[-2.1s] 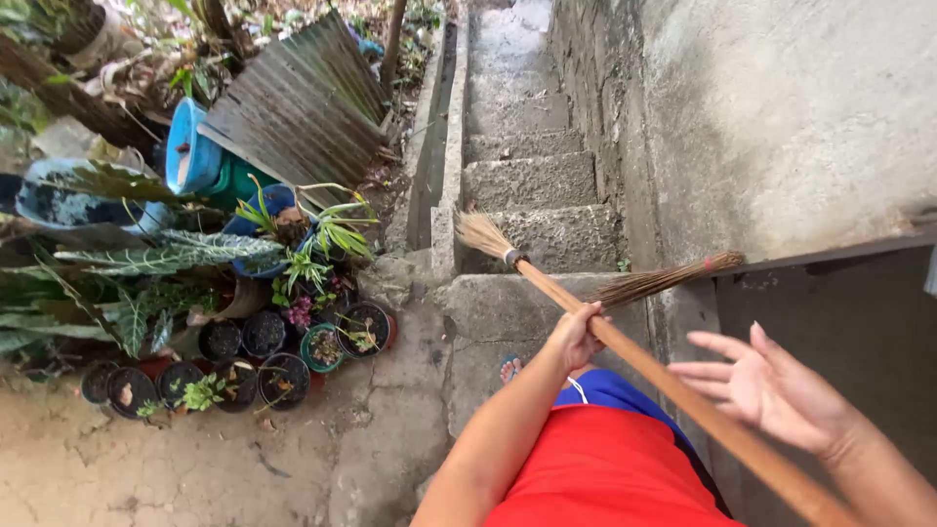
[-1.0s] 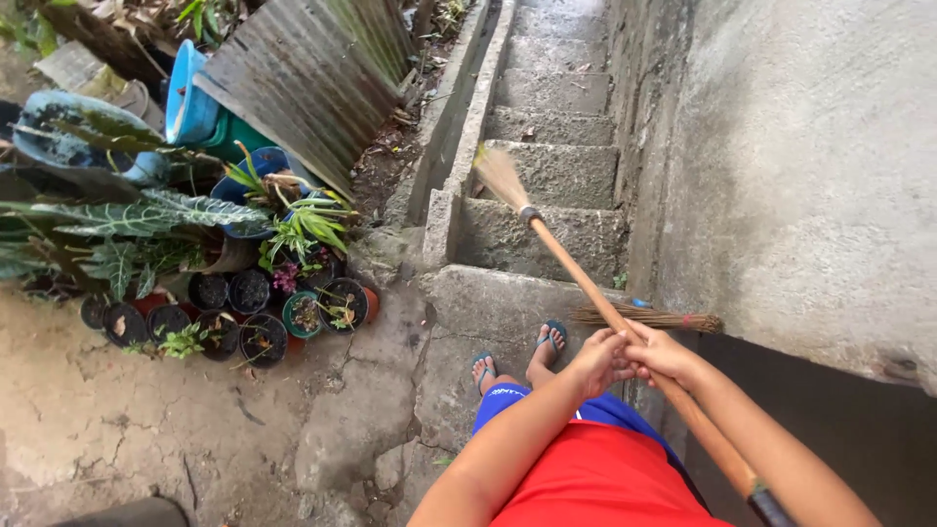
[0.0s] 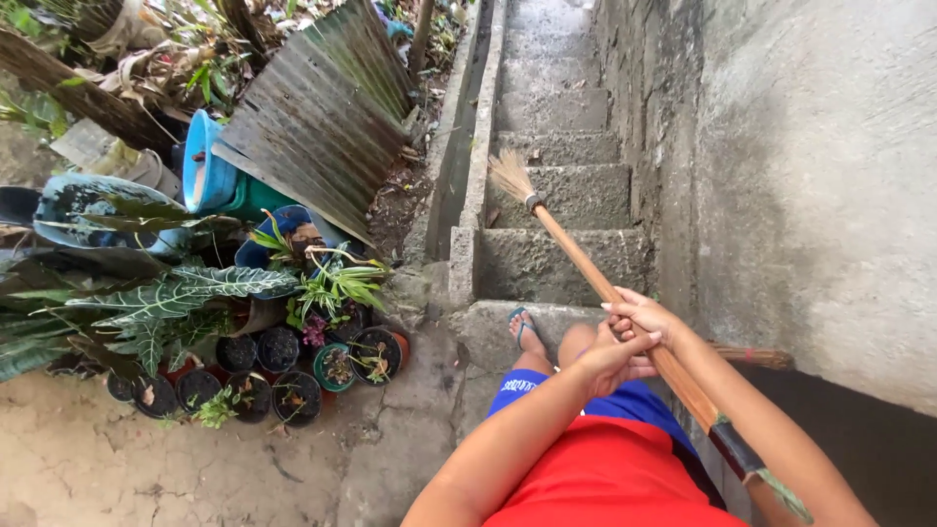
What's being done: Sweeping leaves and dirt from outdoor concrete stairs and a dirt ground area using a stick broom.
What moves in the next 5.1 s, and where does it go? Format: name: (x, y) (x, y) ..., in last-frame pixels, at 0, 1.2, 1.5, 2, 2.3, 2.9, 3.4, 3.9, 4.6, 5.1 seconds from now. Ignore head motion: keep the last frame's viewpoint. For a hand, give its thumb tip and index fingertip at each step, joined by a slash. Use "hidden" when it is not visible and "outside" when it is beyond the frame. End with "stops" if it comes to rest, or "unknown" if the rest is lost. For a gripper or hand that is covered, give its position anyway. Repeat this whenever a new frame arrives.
long wooden-handled stick broom: (615, 300) (605, 217) (627, 183) (657, 195) (636, 156) (603, 144) (585, 138) (617, 89) (633, 95) (610, 39)
left hand: (664, 333)/(620, 317) (607, 223)/(579, 230) (635, 185)/(619, 201) (655, 184)/(636, 202) (645, 173)/(628, 193) (632, 131)/(616, 153) (599, 126)/(592, 146) (607, 87)/(606, 109) (642, 86)/(629, 108) (598, 80)/(583, 42)
right hand: (603, 308)/(606, 289) (605, 224)/(593, 225) (620, 193)/(625, 174) (642, 201)/(630, 200) (626, 160)/(627, 148) (594, 145)/(594, 144) (576, 138)/(576, 137) (615, 95)/(616, 95) (631, 94)/(625, 98) (643, 30)/(631, 33)

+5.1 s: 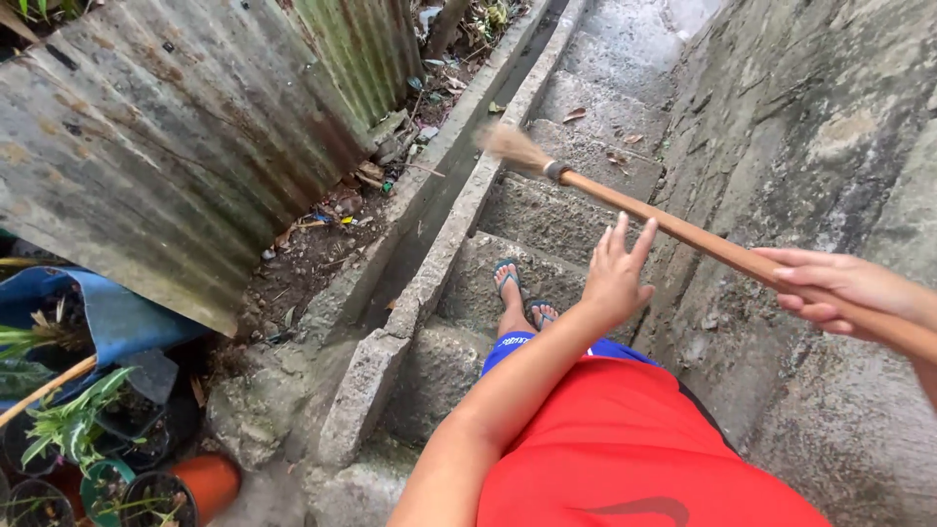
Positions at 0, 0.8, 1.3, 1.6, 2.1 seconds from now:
long wooden-handled stick broom: (706, 243) (684, 212) (654, 136) (675, 101) (697, 112)
left hand: (650, 291)/(653, 221) (557, 252)/(555, 213) (513, 196)/(501, 178) (573, 157)/(562, 139) (627, 150)/(616, 133)
right hand: (781, 277)/(750, 251) (709, 232)/(701, 227) (659, 123)/(666, 124) (686, 96)/(693, 102) (697, 111)/(692, 108)

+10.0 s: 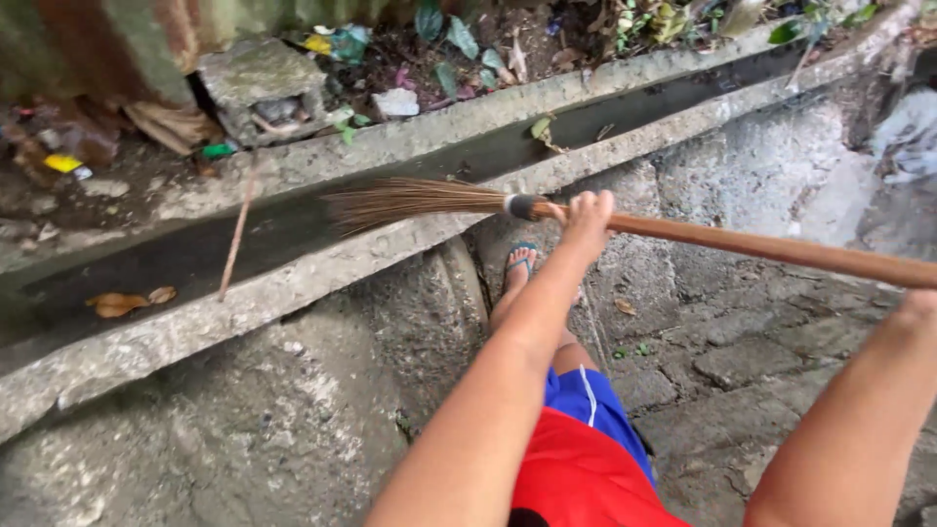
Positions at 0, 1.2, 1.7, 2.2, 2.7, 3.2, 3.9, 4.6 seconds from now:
long wooden-handled stick broom: (651, 228) (904, 452) outside outside (717, 525) outside outside outside
left hand: (613, 235)/(608, 209) (892, 477)/outside (839, 517)/(868, 517) (763, 526)/(775, 524) (695, 497)/(715, 490) (684, 497)/(692, 464) (680, 483)/(668, 458) outside

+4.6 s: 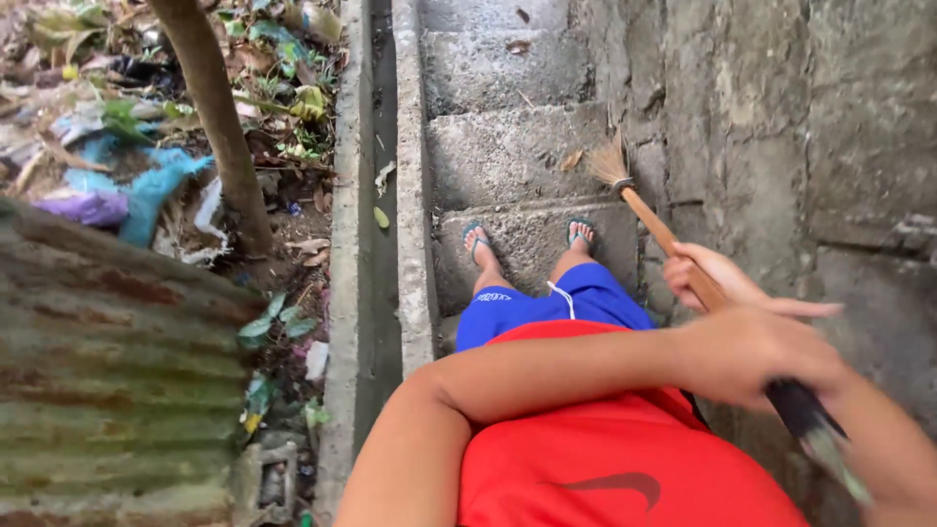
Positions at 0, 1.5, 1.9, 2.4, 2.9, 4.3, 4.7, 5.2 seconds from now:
long wooden-handled stick broom: (695, 275) (368, 177) (414, 155) (449, 97) (461, 24) outside outside outside
left hand: (790, 398)/(831, 381) (337, 282)/(324, 273) (333, 193)/(330, 215) (405, 73)/(405, 94) (471, 9)/(463, 36) outside outside outside
right hand: (681, 231)/(676, 265) (363, 130)/(384, 133) (409, 132)/(434, 133) (439, 94)/(447, 104) (443, 28)/(451, 32) outside outside outside

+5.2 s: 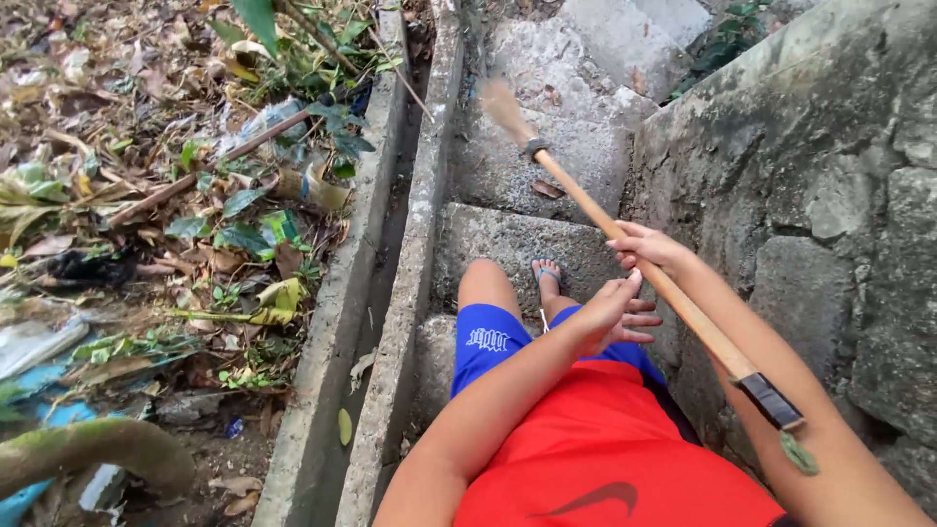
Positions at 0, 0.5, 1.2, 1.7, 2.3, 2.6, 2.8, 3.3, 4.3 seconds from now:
long wooden-handled stick broom: (632, 255) (606, 245) (627, 255) (675, 289) (664, 257) (679, 273) (745, 236) (756, 194) (740, 163)
left hand: (642, 271)/(630, 283) (665, 281)/(633, 269) (669, 291)/(657, 287) (753, 322)/(758, 324) (741, 297)/(734, 290) (756, 290)/(752, 287) (820, 251)/(825, 250) (903, 214)/(906, 214) (861, 172)/(845, 166)
right hand: (605, 243)/(607, 223) (587, 240)/(590, 226) (603, 238)/(614, 223) (647, 261)/(651, 237) (630, 242)/(632, 218) (643, 245)/(645, 235) (700, 232)/(699, 213) (731, 202)/(713, 175) (702, 164)/(686, 142)

